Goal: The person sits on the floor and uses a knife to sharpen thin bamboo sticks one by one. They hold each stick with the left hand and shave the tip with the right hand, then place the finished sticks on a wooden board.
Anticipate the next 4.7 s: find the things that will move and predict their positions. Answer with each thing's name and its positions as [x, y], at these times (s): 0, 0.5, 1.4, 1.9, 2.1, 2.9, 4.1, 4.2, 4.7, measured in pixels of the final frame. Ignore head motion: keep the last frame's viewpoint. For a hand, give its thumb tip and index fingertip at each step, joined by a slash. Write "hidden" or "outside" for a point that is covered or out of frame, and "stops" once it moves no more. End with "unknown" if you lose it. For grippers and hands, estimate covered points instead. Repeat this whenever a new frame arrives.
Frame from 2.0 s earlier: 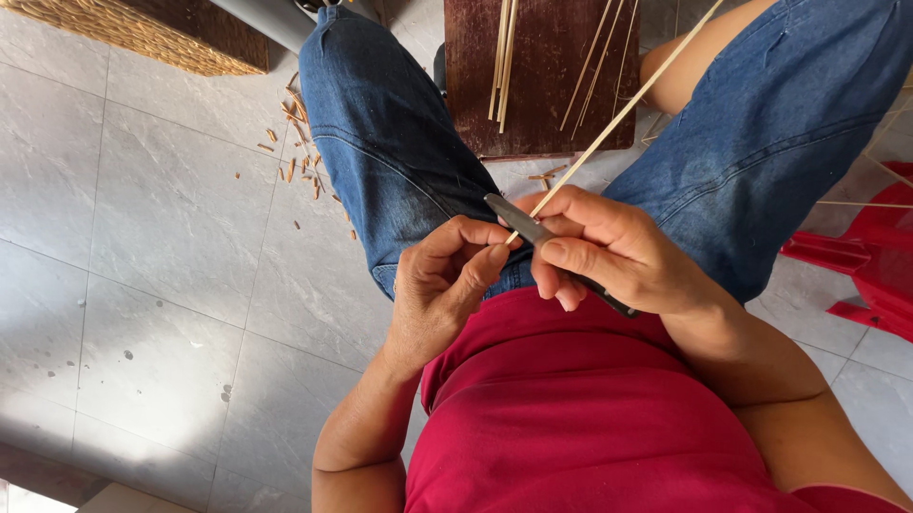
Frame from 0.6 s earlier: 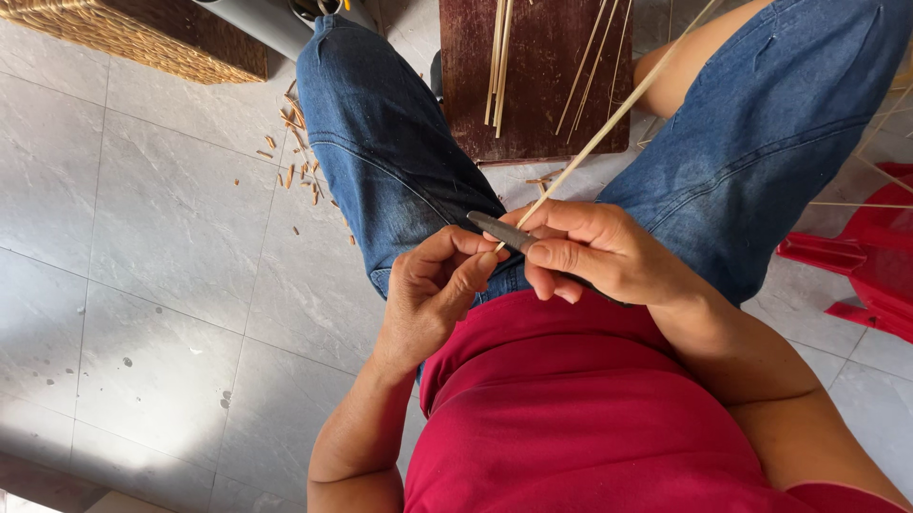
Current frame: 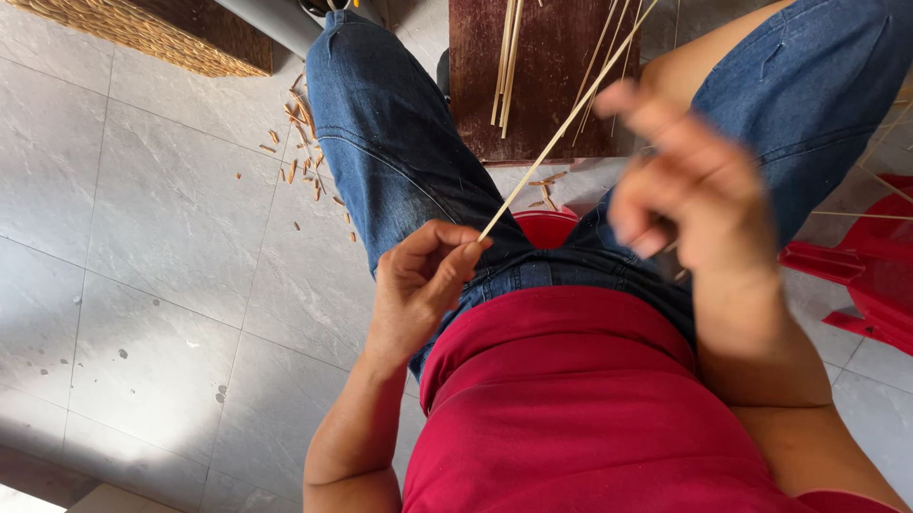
small knife with black handle: [659, 214] [560, 239] [596, 224] [780, 115] [651, 190] [636, 180] [634, 177] [695, 125] [632, 175]
thin bamboo stick: [571, 120] [616, 122] [613, 147] [574, 108] [617, 138] [652, 109] [631, 125] [639, 128] [642, 116]
left hand: [473, 248]/[483, 244] [489, 249]/[499, 253] [467, 271]/[473, 279] [456, 258]/[468, 261] [540, 213]/[556, 200] [490, 251]/[501, 250] [496, 250]/[507, 251] [491, 253]/[503, 255] [505, 236]/[518, 236]
right hand: [646, 169]/[613, 111] [559, 226]/[527, 208] [581, 204]/[549, 194] [777, 97]/[756, 51] [650, 167]/[625, 134] [632, 159]/[609, 145] [634, 155]/[606, 155] [694, 103]/[670, 95] [610, 163]/[584, 147]

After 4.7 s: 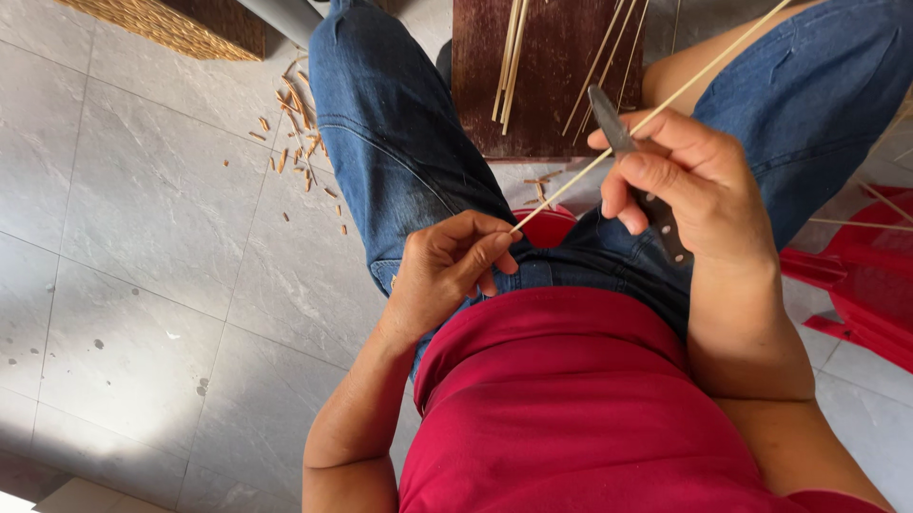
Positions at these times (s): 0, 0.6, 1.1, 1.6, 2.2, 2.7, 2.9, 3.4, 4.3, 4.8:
small knife with black handle: [638, 175] [632, 169] [569, 266] [566, 244] [615, 221] [566, 250] [596, 235] [592, 266] [576, 256] [596, 254]
thin bamboo stick: [649, 117] [617, 128] [455, 91] [410, 156] [382, 231] [513, 242] [501, 261] [479, 268] [489, 263] [464, 283]
left hand: [507, 233]/[519, 234] [494, 243]/[503, 246] [468, 179]/[476, 162] [483, 173]/[476, 163] [484, 224]/[481, 191] [516, 239]/[520, 233] [509, 252]/[513, 253] [501, 249]/[506, 241] [512, 260]/[525, 252] [494, 263]/[508, 258]
right hand: [615, 162]/[590, 146] [631, 139]/[598, 137] [565, 256]/[525, 252] [563, 222]/[532, 173] [609, 199]/[586, 155] [561, 237]/[534, 214] [590, 219]/[569, 217] [585, 249]/[550, 202] [578, 242]/[548, 219] [603, 233]/[572, 186]

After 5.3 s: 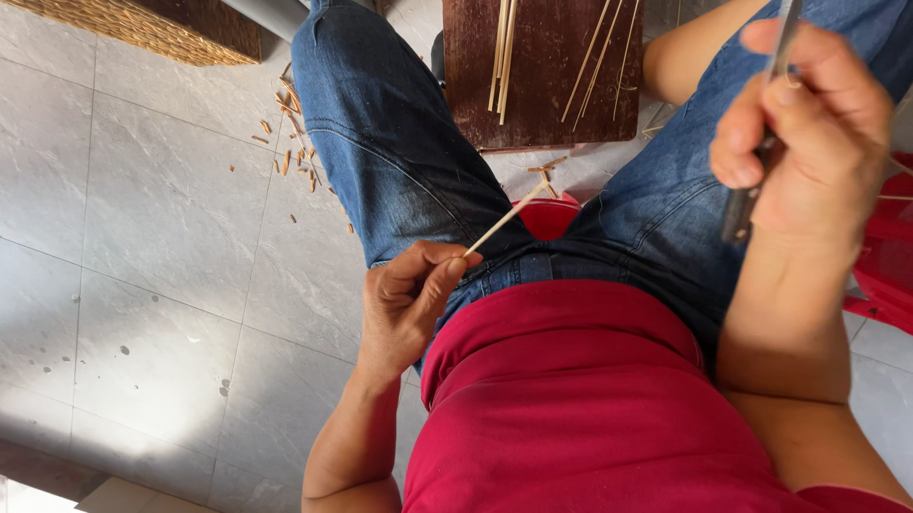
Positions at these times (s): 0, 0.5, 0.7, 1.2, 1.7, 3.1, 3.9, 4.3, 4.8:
small knife with black handle: [765, 125] [614, 206] [562, 242] [708, 142] [559, 247] [580, 237] [603, 202] [729, 109] [590, 182]
thin bamboo stick: [421, 296] [531, 215] [549, 204] [506, 219] [563, 163] [618, 134] [551, 182] [542, 138] [456, 143]
left hand: [464, 258]/[479, 258] [500, 246]/[512, 244] [500, 246]/[512, 250] [478, 248]/[492, 251] [494, 248]/[508, 246] [485, 256]/[505, 261] [500, 230]/[511, 227] [471, 226]/[487, 227] [448, 68]/[466, 63]
right hand: [726, 102]/[703, 72] [599, 194]/[564, 162] [560, 228]/[527, 206] [684, 132]/[657, 92] [552, 232]/[521, 209] [581, 212]/[544, 199] [592, 184]/[558, 152] [726, 75]/[695, 47] [559, 179]/[538, 159]

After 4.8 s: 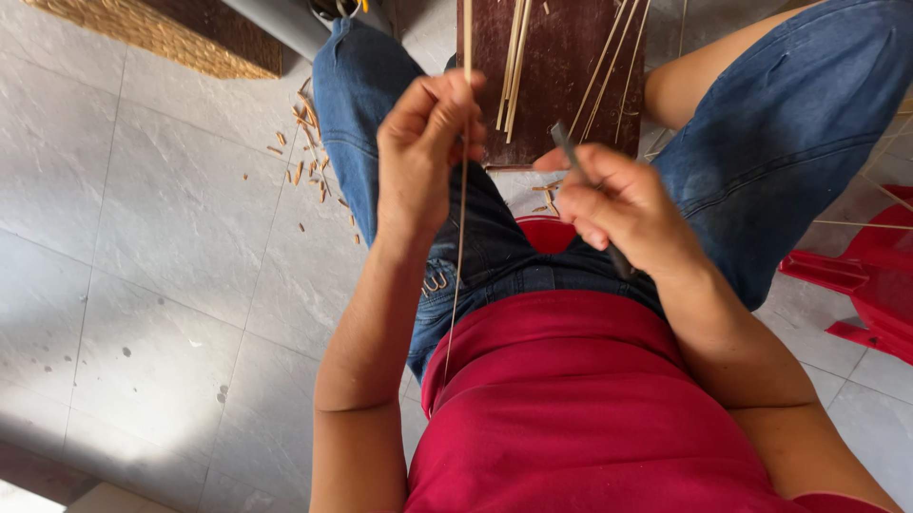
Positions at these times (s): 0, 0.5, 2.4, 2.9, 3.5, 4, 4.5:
small knife with black handle: [592, 200] [596, 141] [557, 91] stops
thin bamboo stick: [465, 157] [483, 23] outside outside outside outside outside
left hand: [460, 87]/[477, 84] outside outside outside outside outside outside
right hand: [563, 195]/[543, 175] [564, 149]/[552, 141] unknown

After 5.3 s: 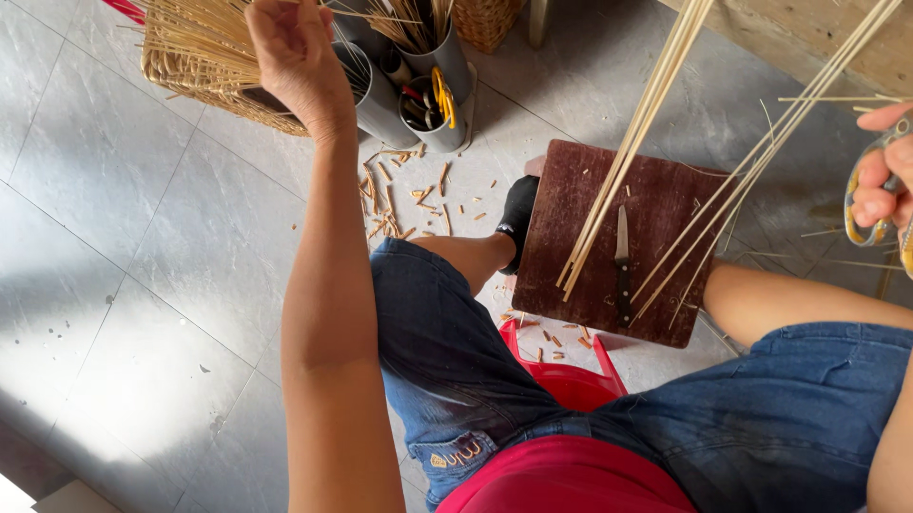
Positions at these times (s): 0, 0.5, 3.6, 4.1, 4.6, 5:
small knife with black handle: [623, 265] [623, 265] [623, 265] [623, 265] [622, 246] [645, 248]
metal scissors with yellow-trimmed handles: outside [891, 141] hidden hidden hidden hidden
left hand: outside/[301, 7] outside [703, 422]/[733, 410] [603, 187]/[605, 178] [579, 212]/[566, 199] [583, 197]/[568, 197]

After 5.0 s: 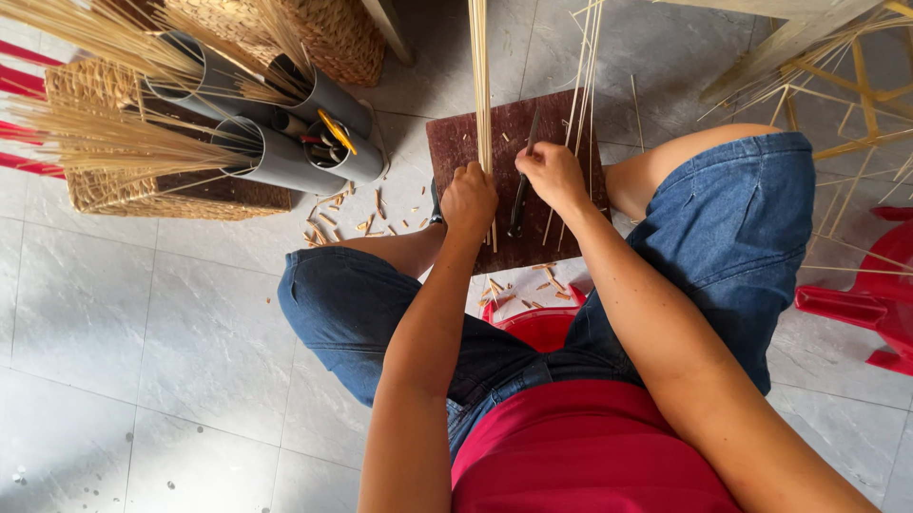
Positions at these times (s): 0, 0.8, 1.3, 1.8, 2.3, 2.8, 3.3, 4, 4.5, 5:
small knife with black handle: [524, 174] [569, 288] [537, 393] [472, 481] outside outside outside outside outside outside
flat bamboo stick: [485, 121] [424, 304] [405, 377] [417, 453] [373, 428] [359, 433] [357, 434] [347, 430] [330, 443] [325, 449]
left hand: [491, 166]/[479, 171] [460, 315]/[455, 315] [449, 360]/[462, 359] [467, 367]/[468, 346] [474, 411]/[470, 395] [486, 442]/[474, 415] [485, 450]/[474, 418] [487, 450]/[476, 423] [490, 452]/[475, 429] [493, 449]/[481, 432]
right hand: [503, 145]/[510, 149] [547, 261]/[530, 244] [531, 322]/[515, 320] [525, 373]/[480, 340] [563, 434]/[490, 388] [554, 439]/[495, 406] [557, 439]/[497, 416] [555, 433]/[505, 418] [550, 425]/[510, 417] [547, 423]/[514, 420]

